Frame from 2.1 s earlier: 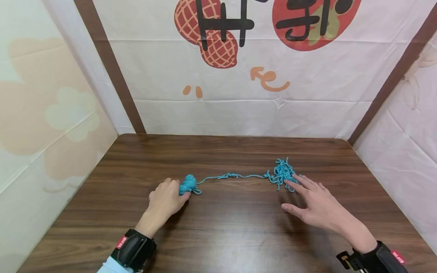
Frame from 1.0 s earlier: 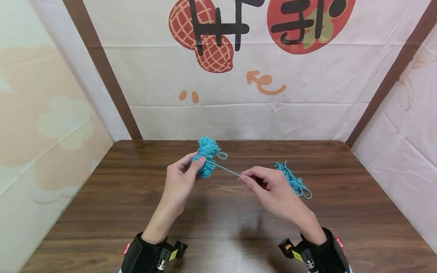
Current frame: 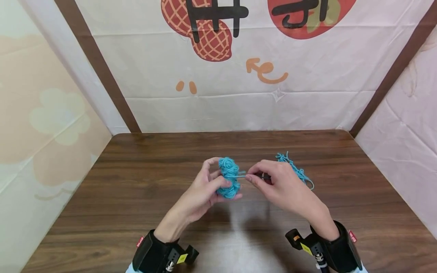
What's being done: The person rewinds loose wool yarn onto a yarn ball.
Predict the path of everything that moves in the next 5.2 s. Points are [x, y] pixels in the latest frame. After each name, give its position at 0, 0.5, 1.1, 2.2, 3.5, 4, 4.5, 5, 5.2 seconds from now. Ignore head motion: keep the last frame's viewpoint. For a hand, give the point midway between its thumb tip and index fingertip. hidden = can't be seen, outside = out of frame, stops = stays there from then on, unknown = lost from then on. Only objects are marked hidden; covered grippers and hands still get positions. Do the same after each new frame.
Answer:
turquoise yarn ball: [229, 177] [240, 178] [249, 193] [221, 165] [250, 201] [252, 205] [230, 138] [234, 162] [242, 180]
loose turquoise yarn tangle: [294, 169] [288, 172] [281, 175] [294, 176] [279, 177] [282, 177] [277, 171] [282, 169] [274, 176]
left hand: [220, 172] [221, 172] [232, 186] [212, 167] [237, 204] [237, 207] [215, 144] [224, 164] [233, 181]
right hand: [238, 181] [247, 167] [253, 158] [231, 196] [253, 164] [261, 161] [246, 176] [241, 189] [244, 183]

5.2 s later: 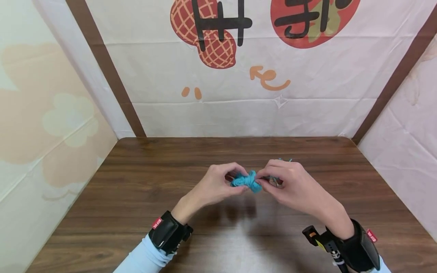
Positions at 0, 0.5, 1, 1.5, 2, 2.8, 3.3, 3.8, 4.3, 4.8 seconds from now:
turquoise yarn ball: [247, 182] [258, 203] [262, 208] [263, 220] [268, 221] [247, 162] [230, 154] [241, 177] [253, 207] [261, 221]
loose turquoise yarn tangle: [278, 177] [281, 178] [285, 180] [290, 182] [293, 180] [293, 182] [284, 172] [281, 185] [279, 185] [280, 190]
left hand: [237, 182] [243, 204] [246, 207] [247, 217] [252, 218] [229, 166] [217, 158] [229, 179] [241, 208] [244, 218]
right hand: [249, 184] [251, 177] [256, 168] [260, 163] [268, 157] [272, 170] [256, 194] [252, 201] [251, 192] [258, 176]

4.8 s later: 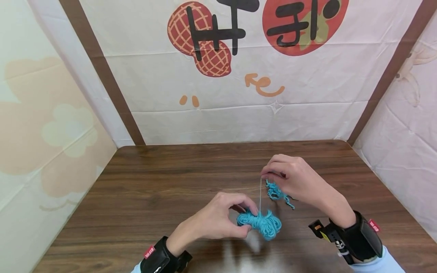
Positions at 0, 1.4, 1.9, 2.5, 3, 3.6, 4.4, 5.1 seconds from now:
turquoise yarn ball: [259, 223] [258, 230] [225, 167] [236, 183] [256, 222] [260, 234] [262, 242] [252, 212]
loose turquoise yarn tangle: [277, 192] [288, 188] [280, 183] [283, 189] [274, 194] [278, 196] [287, 194] [290, 192]
left hand: [242, 221] [239, 223] [211, 170] [225, 184] [241, 219] [244, 232] [246, 238] [231, 211]
right hand: [255, 178] [267, 164] [261, 197] [251, 212] [250, 193] [256, 183] [262, 172] [267, 171]

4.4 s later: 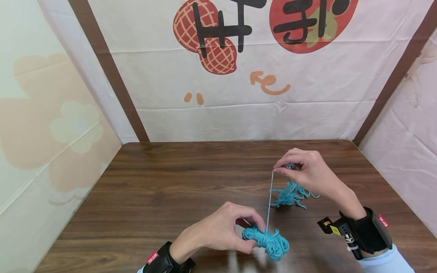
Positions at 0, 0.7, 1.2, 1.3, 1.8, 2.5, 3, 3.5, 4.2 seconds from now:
turquoise yarn ball: [266, 241] [256, 211] [229, 167] [230, 169] [248, 198] [261, 221] [262, 226] [264, 230] [241, 179]
loose turquoise yarn tangle: [292, 193] [295, 192] [294, 186] [297, 186] [281, 209] [282, 204] [288, 203] [297, 198] [298, 202]
left hand: [250, 237] [236, 209] [214, 172] [215, 173] [239, 200] [245, 219] [246, 223] [247, 227] [226, 184]
right hand: [267, 171] [272, 170] [257, 215] [255, 220] [251, 216] [258, 183] [264, 172] [270, 167] [267, 191]

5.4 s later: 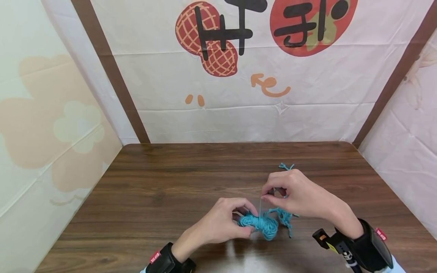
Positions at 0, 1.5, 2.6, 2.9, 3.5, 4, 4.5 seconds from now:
turquoise yarn ball: [259, 224] [266, 238] [239, 183] [231, 179] [244, 205] [257, 226] [259, 233]
loose turquoise yarn tangle: [284, 215] [293, 202] [295, 206] [292, 210] [282, 215] [282, 212] [283, 210]
left hand: [246, 223] [251, 234] [223, 189] [217, 184] [233, 207] [242, 224] [243, 229]
right hand: [254, 200] [267, 174] [269, 187] [262, 213] [250, 206] [252, 196] [255, 189]

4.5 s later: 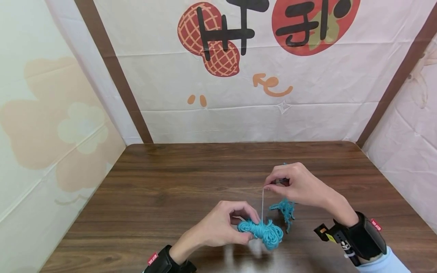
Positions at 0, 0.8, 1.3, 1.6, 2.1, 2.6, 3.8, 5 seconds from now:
turquoise yarn ball: [262, 232] [264, 241] [265, 238] [248, 196] [239, 187] [249, 212] [251, 195] [260, 214]
loose turquoise yarn tangle: [285, 209] [294, 204] [297, 199] [296, 205] [299, 192] [279, 205] [281, 214] [284, 202]
left hand: [246, 229] [248, 237] [246, 234] [230, 201] [226, 199] [243, 211] [246, 194] [248, 214]
right hand: [257, 188] [265, 177] [267, 171] [264, 187] [250, 221] [248, 180] [251, 196] [256, 178]

